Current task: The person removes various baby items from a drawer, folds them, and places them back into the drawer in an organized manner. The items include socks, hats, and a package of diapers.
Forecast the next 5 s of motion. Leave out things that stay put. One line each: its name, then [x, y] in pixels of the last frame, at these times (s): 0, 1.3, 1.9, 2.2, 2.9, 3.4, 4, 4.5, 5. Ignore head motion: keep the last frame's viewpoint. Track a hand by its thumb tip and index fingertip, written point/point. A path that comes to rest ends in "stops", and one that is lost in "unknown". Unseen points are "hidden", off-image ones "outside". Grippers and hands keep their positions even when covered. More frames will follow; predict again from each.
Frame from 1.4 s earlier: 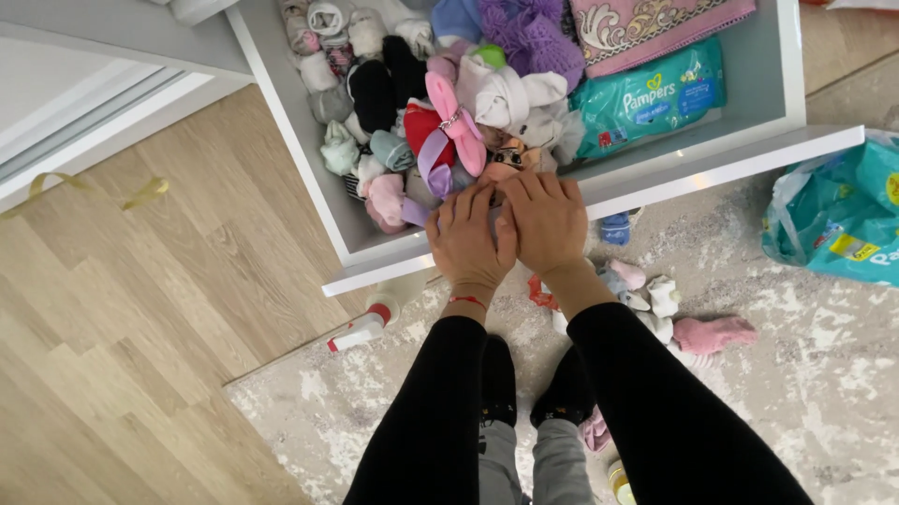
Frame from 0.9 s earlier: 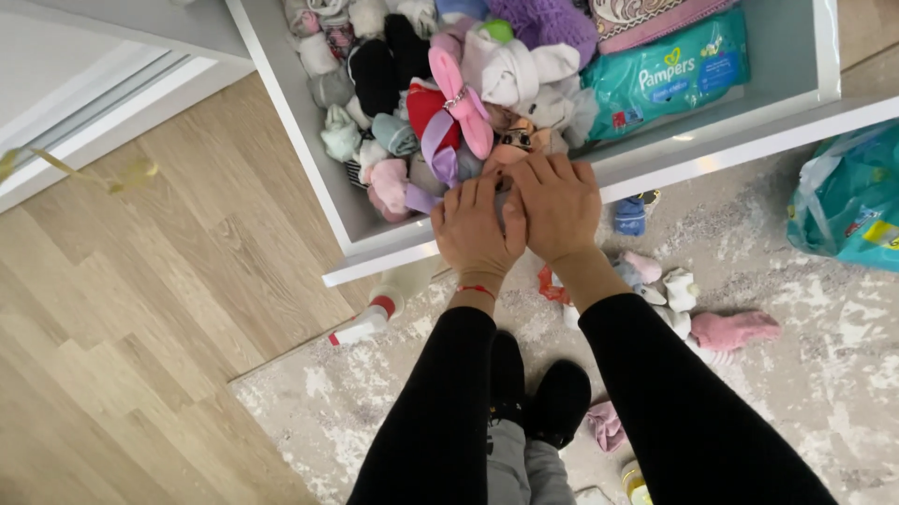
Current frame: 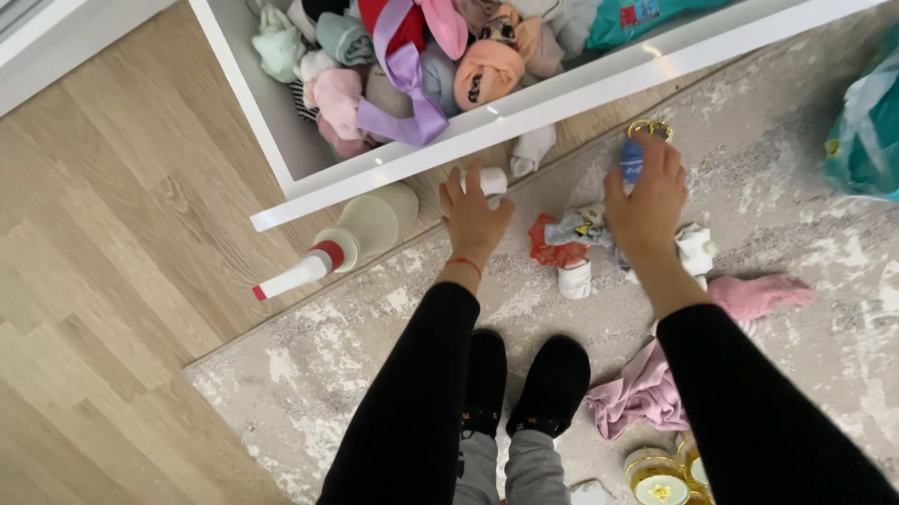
bunch of small baby socks: [618, 245] [652, 259] [641, 249] [617, 248] [628, 263] [577, 59] [330, 61] [347, 54] [367, 54]
blue baby sock: [634, 160] [651, 250] [695, 243] [662, 239] [656, 260] [681, 35] [521, 22] [440, 15] [442, 24]
white rolled sock: [487, 181] [478, 257] [557, 242] [544, 244] hidden hidden hidden hidden hidden
left hand: [505, 205]/[479, 165] [503, 265]/[495, 269] [616, 271]/[568, 259] [595, 245]/[552, 254] [625, 252]/[614, 250] [558, 65]/[563, 57] [318, 65]/[310, 65] [400, 117]/[379, 79] [406, 137]/[396, 90]
right hand: [615, 177]/[635, 136] [622, 250]/[646, 232] [626, 264]/[685, 219] [601, 262]/[633, 224] [603, 294]/[627, 254] [547, 115]/[591, 41] [358, 94]/outside [416, 63]/[425, 40] [422, 116]/[420, 86]

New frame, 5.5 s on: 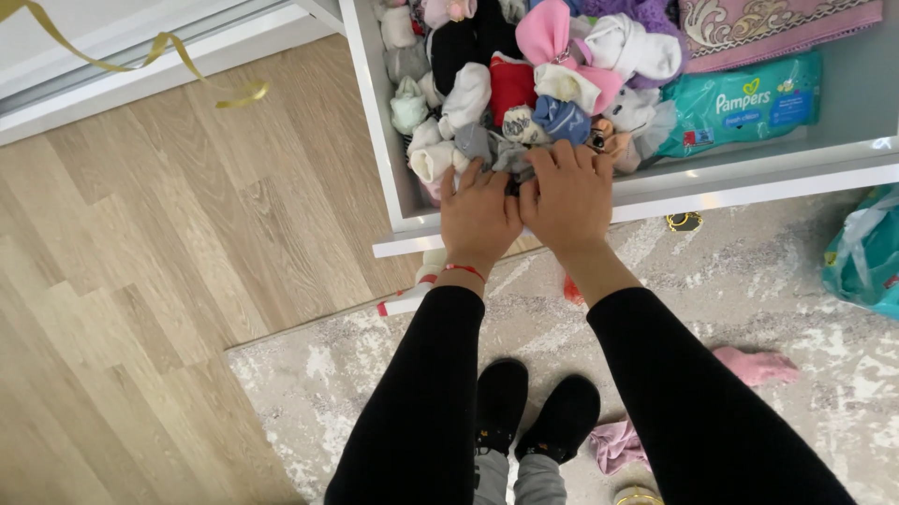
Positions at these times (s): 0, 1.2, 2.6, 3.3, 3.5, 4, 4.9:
bunch of small baby socks: [492, 133] [459, 149] stops
pink sock and striped white sock: [756, 366] [756, 366] [737, 373] [759, 355] [771, 343] [792, 285] [527, 147]
left hand: [511, 202]/[507, 181] [641, 324]/[637, 326] [666, 408]/[657, 385] [694, 321]/[683, 324] [752, 349]/[728, 313] [717, 271]/[710, 232] [537, 199]/[514, 142]
right hand: [535, 178]/[533, 162] [647, 353]/[659, 333] [706, 357]/[726, 394] [725, 362]/[699, 342] [707, 344]/[689, 330] [694, 275]/[741, 245] [545, 198]/[560, 175]

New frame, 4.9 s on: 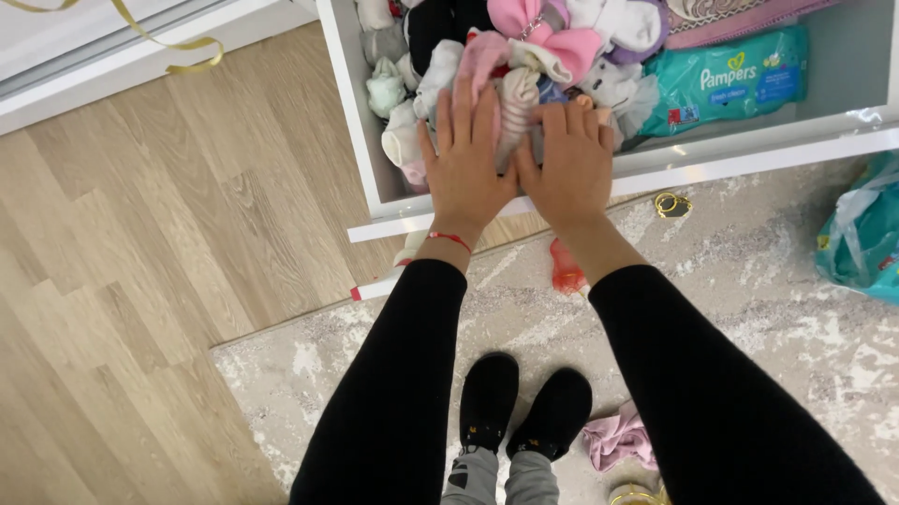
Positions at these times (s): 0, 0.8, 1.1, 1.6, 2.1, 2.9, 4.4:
white drawer: [611, 129] [611, 129] [611, 129] [606, 108] [595, 117] [568, 106] [538, 118]
pink sock and striped white sock: [494, 81] [473, 77] [467, 82] stops
left hand: [516, 154]/[489, 90] [525, 122]/[519, 62] [525, 195]/[535, 140] [533, 147]/[529, 104] [561, 175]/[535, 130] [551, 168]/[516, 128] [551, 156]/[518, 118]
right hand: [522, 148]/[537, 123] [537, 154]/[541, 104] [538, 147]/[538, 124] [539, 112]/[529, 110] [603, 126]/[602, 132] [546, 163]/[563, 145] [531, 162]/[550, 136]

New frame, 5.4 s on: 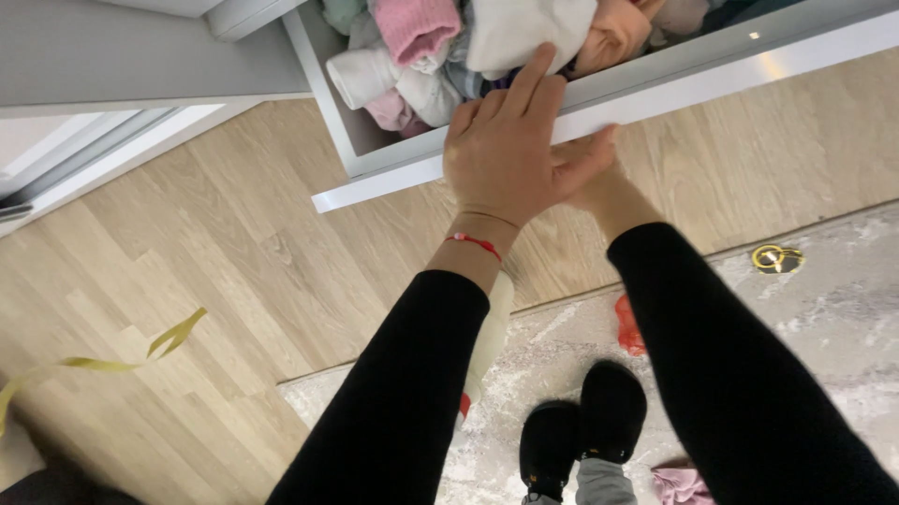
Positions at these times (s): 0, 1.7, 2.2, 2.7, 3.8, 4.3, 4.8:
white drawer: [590, 77] outside outside outside [655, 163] stops
gray sock: hidden [446, 72] [436, 79] [475, 85] [495, 54] [532, 42] outside
left hand: [609, 124]/[556, 91] [448, 134]/[450, 98] [463, 127]/[461, 91] [487, 116]/[488, 132] [440, 70]/[454, 82] [492, 136]/[475, 62] [498, 157]/[482, 67]
right hand: [550, 157]/[555, 117] outside unknown

